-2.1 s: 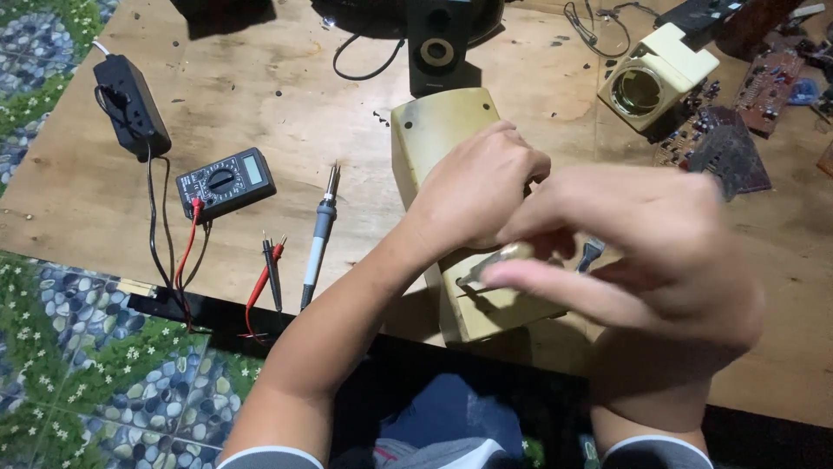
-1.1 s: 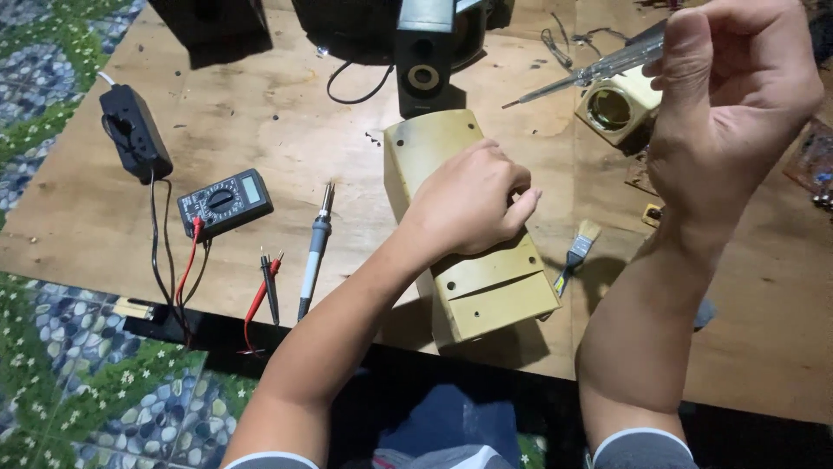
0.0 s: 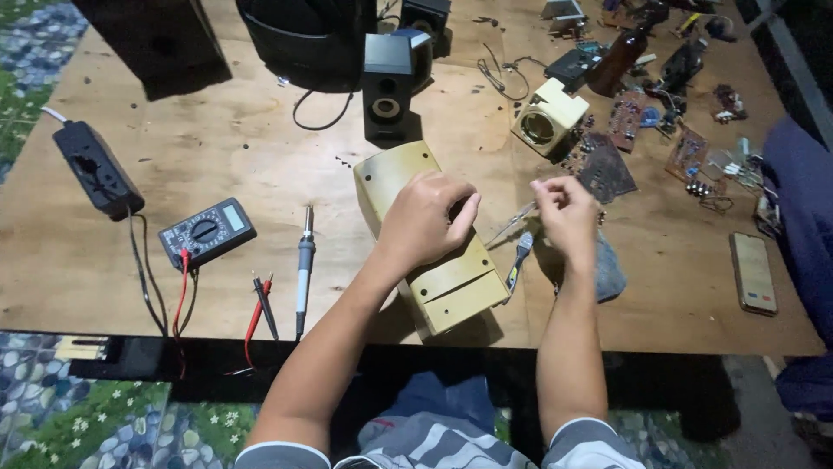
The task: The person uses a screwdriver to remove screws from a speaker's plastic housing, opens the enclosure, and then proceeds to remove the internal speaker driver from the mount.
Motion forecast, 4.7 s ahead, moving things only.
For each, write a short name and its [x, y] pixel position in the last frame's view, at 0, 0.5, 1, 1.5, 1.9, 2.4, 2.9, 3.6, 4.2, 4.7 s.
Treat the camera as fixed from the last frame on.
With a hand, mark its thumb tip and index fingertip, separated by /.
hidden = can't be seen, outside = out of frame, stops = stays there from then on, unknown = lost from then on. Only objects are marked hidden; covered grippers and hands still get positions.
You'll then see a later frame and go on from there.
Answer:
large tan speaker cabinet: [429, 240] [429, 240] [429, 240] [422, 244] [432, 238] [518, 168] [497, 101] [486, 57] [473, 108] [473, 108]
clear-handled screwdriver: [515, 221] [496, 216] stops
left hand: [474, 199]/[471, 201] [478, 201]/[474, 204] [459, 181]/[461, 179] [387, 224]/[361, 218] [406, 228]/[377, 218] [459, 255]/[438, 225] [455, 285]/[435, 255] stops
right hand: [535, 187]/[540, 190] [523, 224]/[524, 209] [500, 315]/[493, 281] [499, 299]/[477, 260] [515, 303]/[502, 258] [592, 227]/[567, 197] [555, 118]/[538, 119] [513, 60]/[518, 70] [544, 77]/[539, 79] [546, 127]/[591, 92]

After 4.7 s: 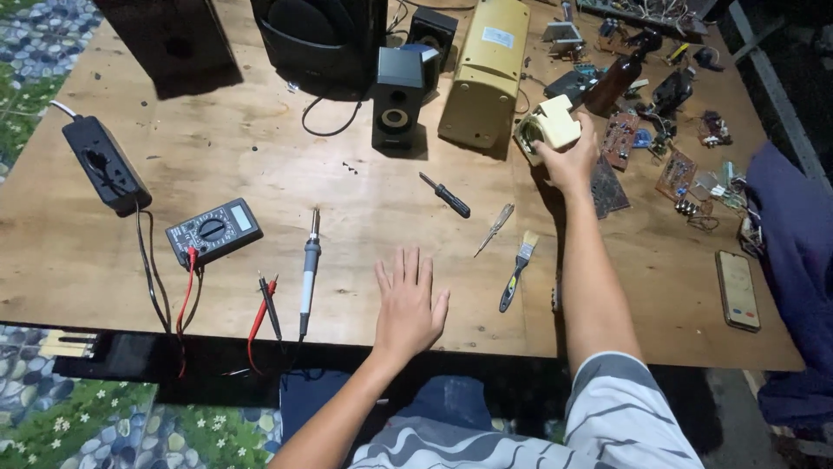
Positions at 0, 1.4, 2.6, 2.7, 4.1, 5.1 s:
clear-handled screwdriver: [495, 229] [497, 237] [491, 214] [480, 223] [449, 240] [453, 241]
small cream speaker housing shell: [554, 124] [434, 272] [432, 280] stops
left hand: [447, 293]/[429, 260] [452, 316]/[407, 256] [448, 326]/[407, 260] stops
right hand: [535, 145]/[578, 114] [495, 239]/[515, 215] [500, 204]/[516, 177] [488, 215]/[505, 189] [444, 242]/[443, 221] [456, 236]/[454, 216]

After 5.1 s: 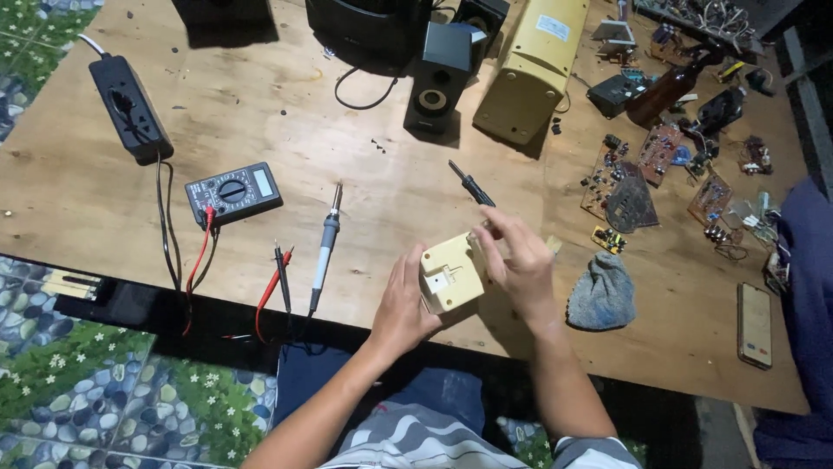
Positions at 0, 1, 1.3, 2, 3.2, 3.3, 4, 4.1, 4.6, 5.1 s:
clear-handled screwdriver: [482, 234] [502, 278] [500, 272] [502, 268] [508, 269] [510, 269] [516, 267] [526, 267] [525, 272] [524, 276]
small cream speaker housing shell: [452, 274] [457, 274] [457, 272] [459, 270] [459, 268] [458, 268] [463, 272] [463, 273] [462, 273] [475, 265]
right hand: [480, 228]/[482, 207] [498, 280]/[495, 254] [498, 273]/[501, 248] [496, 269]/[498, 240] [497, 270]/[505, 269] [497, 271]/[503, 269] [498, 264]/[511, 267] [515, 258]/[528, 262] [449, 317]/[491, 244] [470, 297]/[510, 247]

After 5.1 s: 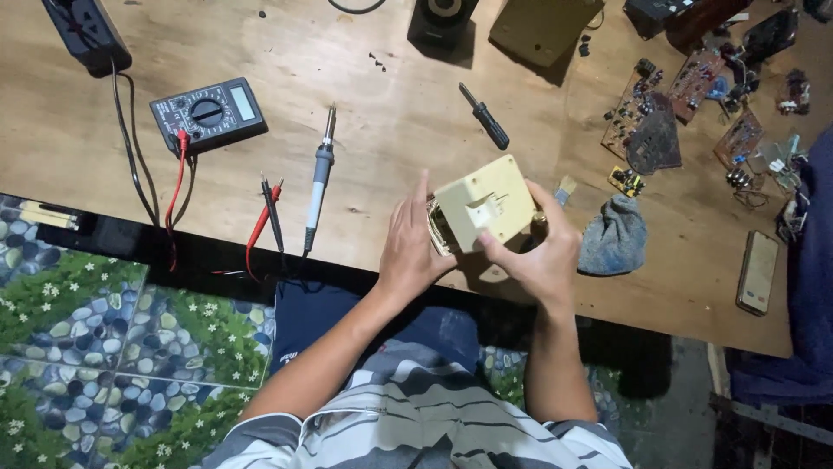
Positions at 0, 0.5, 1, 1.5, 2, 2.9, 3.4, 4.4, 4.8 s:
clear-handled screwdriver: [538, 219] [533, 243] [528, 263] [535, 260] [547, 259] [579, 258] [574, 253] [555, 262] [553, 265]
small cream speaker housing shell: [484, 203] [553, 189] [552, 186] [558, 183] [566, 179] [571, 182] [576, 180] [573, 186] [572, 189]
cream front panel with speaker driver: [440, 229] [457, 216] [458, 218] [467, 210] stops
left hand: [463, 257]/[423, 173] [465, 255]/[433, 182] [463, 257]/[437, 191] [461, 259]/[430, 189] [462, 248]/[424, 198] stops
right hand: [476, 239]/[525, 185] [606, 212]/[583, 195] [607, 196]/[554, 193] [611, 190]/[560, 189] [614, 194]/[571, 193] [590, 195]/[587, 182] [617, 189]/[588, 177] [623, 198]/[578, 189] [620, 200]/[575, 191]

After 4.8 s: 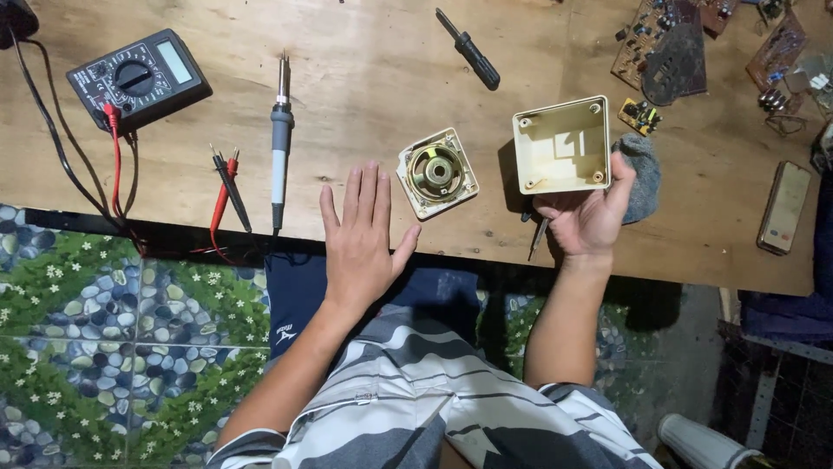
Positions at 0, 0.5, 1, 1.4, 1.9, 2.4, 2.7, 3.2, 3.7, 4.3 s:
clear-handled screwdriver: [539, 236] [537, 237] [537, 237] [536, 237] [533, 238] [538, 214] [552, 196] [578, 162] [554, 177] [467, 148]
small cream speaker housing shell: [562, 146] [563, 143] [556, 146] [552, 143] [526, 150] [529, 141] [522, 141] [528, 126] stops
cream front panel with speaker driver: [437, 173] [437, 173] [437, 173] [437, 173] [437, 173] [437, 173] [437, 173] [438, 168] [417, 178] [411, 177]
left hand: [419, 223]/[386, 172] [418, 224]/[385, 173] [420, 222]/[386, 171] [421, 221]/[382, 169] [440, 225]/[383, 160] [435, 225]/[388, 166] [434, 224]/[386, 164] [460, 210]/[414, 128] [443, 214]/[390, 145] [440, 210]/[382, 146]
right hand: [625, 154]/[569, 142] [625, 151]/[572, 150] [622, 152]/[565, 151] [616, 152]/[560, 149] [596, 155]/[544, 153] [553, 156]/[564, 128] [525, 157]/[570, 123] [552, 152]/[602, 116] [574, 158]/[561, 132] [472, 130]/[471, 106]

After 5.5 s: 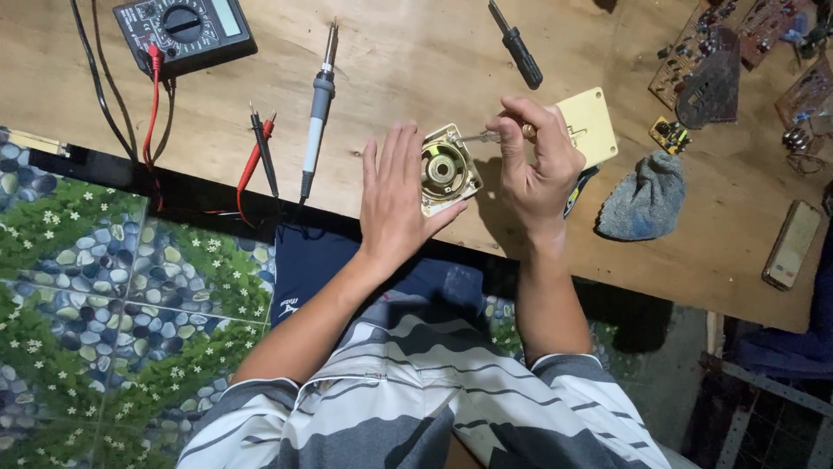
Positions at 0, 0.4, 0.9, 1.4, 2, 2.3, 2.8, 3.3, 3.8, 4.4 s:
clear-handled screwdriver: [489, 135] [490, 128] [487, 127] [473, 130] hidden hidden hidden hidden [466, 123] [472, 113]
right hand: [501, 118]/[501, 99] [500, 105]/[502, 98] [491, 109]/[508, 114] [548, 81]/[521, 119] [504, 72]/[487, 134] [485, 80]/[484, 144] [511, 59]/[482, 112] [507, 63]/[491, 107] [520, 53]/[492, 103] [545, 43]/[506, 72]

